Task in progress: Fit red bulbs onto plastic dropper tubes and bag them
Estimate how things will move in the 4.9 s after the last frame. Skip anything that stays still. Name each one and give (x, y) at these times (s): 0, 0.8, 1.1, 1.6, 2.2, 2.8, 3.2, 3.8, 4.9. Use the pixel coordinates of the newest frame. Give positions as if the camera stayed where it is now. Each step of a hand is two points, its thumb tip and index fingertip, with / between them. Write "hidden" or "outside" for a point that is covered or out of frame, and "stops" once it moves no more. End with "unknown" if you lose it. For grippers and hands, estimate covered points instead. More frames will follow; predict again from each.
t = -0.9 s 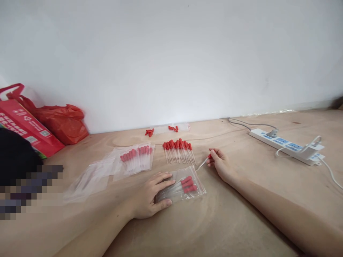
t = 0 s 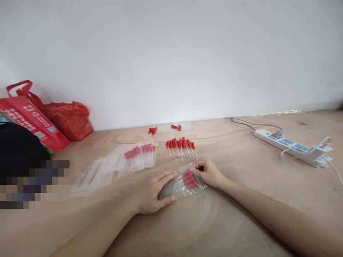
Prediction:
clear zip bag: (182, 183) (184, 183) (184, 182) (184, 183) (183, 182) (181, 181) (182, 183) (181, 185) (121, 160)
dropper with red bulb: (195, 151) (195, 150) (206, 150) (208, 159) (189, 169) (179, 173) hidden hidden hidden
left hand: (173, 199)/(177, 175) (173, 201)/(172, 186) (173, 200)/(177, 180) (174, 201)/(178, 180) (174, 199)/(177, 176) (174, 199)/(178, 176) (174, 199)/(179, 178) (187, 181)/(184, 162) (125, 148)/(116, 145)
right hand: (192, 169)/(194, 175) (193, 144)/(194, 146) (206, 138)/(206, 140) (216, 150)/(216, 151) (193, 169)/(193, 169) (188, 169)/(187, 173) unknown

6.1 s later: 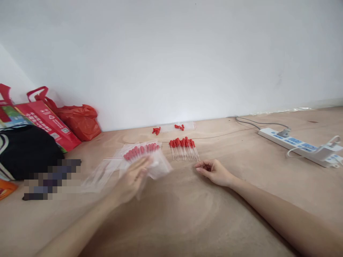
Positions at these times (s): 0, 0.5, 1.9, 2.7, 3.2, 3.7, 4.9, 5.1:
clear zip bag: (153, 167) (189, 181) (187, 185) (187, 178) (190, 179) hidden (189, 179) (190, 179)
dropper with red bulb: hidden (195, 150) (195, 150) (195, 150) (195, 150) (194, 148) (194, 173) (191, 174)
left hand: (144, 168)/(150, 158) (188, 190)/(190, 173) (188, 190)/(189, 171) (182, 186)/(184, 167) (179, 193)/(181, 175) unknown
right hand: (197, 170)/(195, 170) (200, 175)/(203, 177) (199, 182)/(202, 182) (203, 172)/(206, 177) (193, 142)/(195, 143) (185, 135)/(188, 138) (203, 171)/(204, 167) (200, 170)/(202, 170)

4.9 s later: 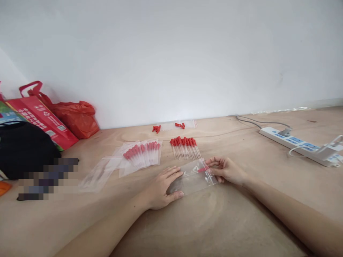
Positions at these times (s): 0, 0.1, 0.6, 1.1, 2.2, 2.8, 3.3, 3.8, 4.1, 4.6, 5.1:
dropper with red bulb: (197, 173) (194, 173) hidden hidden (191, 176) (193, 179) (191, 177) (191, 175) (192, 176) (191, 177) (190, 174)
dropper with red bulb: (197, 149) (197, 149) (197, 149) (196, 148) (204, 163) (193, 174) (190, 173) (191, 171) (191, 172) (191, 173) (189, 171)
dropper with red bulb: hidden hidden hidden hidden (197, 149) (197, 149) (197, 149) (210, 151) (218, 152) (212, 162) (205, 167)
right hand: (206, 170)/(206, 166) (202, 170)/(204, 169) (201, 145)/(201, 147) (191, 136)/(193, 139) (213, 154)/(216, 154) (201, 169)/(198, 171) (204, 153)/(204, 153) unknown

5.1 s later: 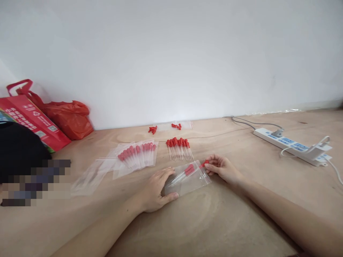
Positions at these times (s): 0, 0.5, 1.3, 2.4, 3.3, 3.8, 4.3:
dropper with red bulb: (199, 168) (188, 178) stops
dropper with red bulb: (190, 150) (190, 150) (190, 148) (204, 167) (188, 182) stops
right hand: (205, 165)/(207, 163) (196, 176)/(197, 177) (184, 139)/(186, 141) (212, 160)/(212, 159) (199, 179)/(202, 182) (189, 146)/(191, 148) (194, 139)/(194, 141)

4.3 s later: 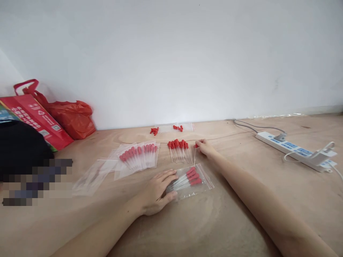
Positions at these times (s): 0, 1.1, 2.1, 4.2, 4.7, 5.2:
clear zip bag: (189, 183) (190, 182) (187, 183) (212, 150) stops
clear zip bag: hidden hidden hidden (105, 152) (177, 178) (178, 178)
dropper with red bulb: (195, 153) (207, 174) (193, 187) hidden hidden hidden
dropper with red bulb: hidden (189, 152) (189, 152) (188, 151) (208, 156) (210, 164)
left hand: (176, 194)/(180, 179) (177, 198)/(179, 178) (177, 199)/(180, 179) (111, 154)/(110, 153) (187, 188)/(183, 175) (175, 192)/(185, 185)
right hand: (196, 141)/(196, 143) (216, 166)/(217, 168) (201, 182)/(206, 185) (181, 139)/(181, 141) (215, 145)/(215, 146) (219, 154)/(217, 155)

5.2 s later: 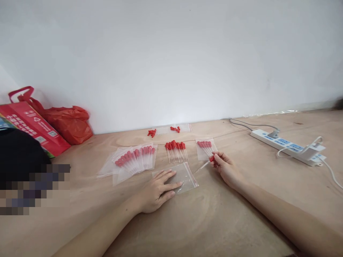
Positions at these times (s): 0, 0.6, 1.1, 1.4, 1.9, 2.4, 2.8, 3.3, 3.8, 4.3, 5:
clear zip bag: (176, 179) (176, 178) (184, 179) (183, 179) (186, 180) (189, 182) (191, 182) (190, 182) (189, 182) (190, 181) (187, 181)
dropper with red bulb: (206, 163) (203, 167) (194, 177) (191, 180) (192, 186) (191, 191) (192, 190) (193, 190) (192, 189) stops
dropper with red bulb: hidden hidden hidden hidden (185, 151) (185, 151) (185, 152) (199, 146) (215, 162) (213, 164) (193, 182)
left hand: (173, 193)/(183, 185) (173, 193)/(182, 183) (183, 192)/(190, 177) (183, 192)/(189, 178) (177, 198)/(183, 185) (176, 199)/(182, 195) (177, 198)/(183, 189) (174, 194)/(184, 186) (177, 195)/(184, 185) stops
right hand: (214, 154)/(213, 155) (212, 156)/(211, 157) (203, 174)/(203, 172) (203, 178)/(201, 176) (204, 183)/(202, 181) (198, 163)/(201, 165) (180, 144)/(181, 144) (201, 130)/(201, 134) (221, 150)/(222, 153) (219, 153)/(220, 156) (199, 177)/(200, 179)

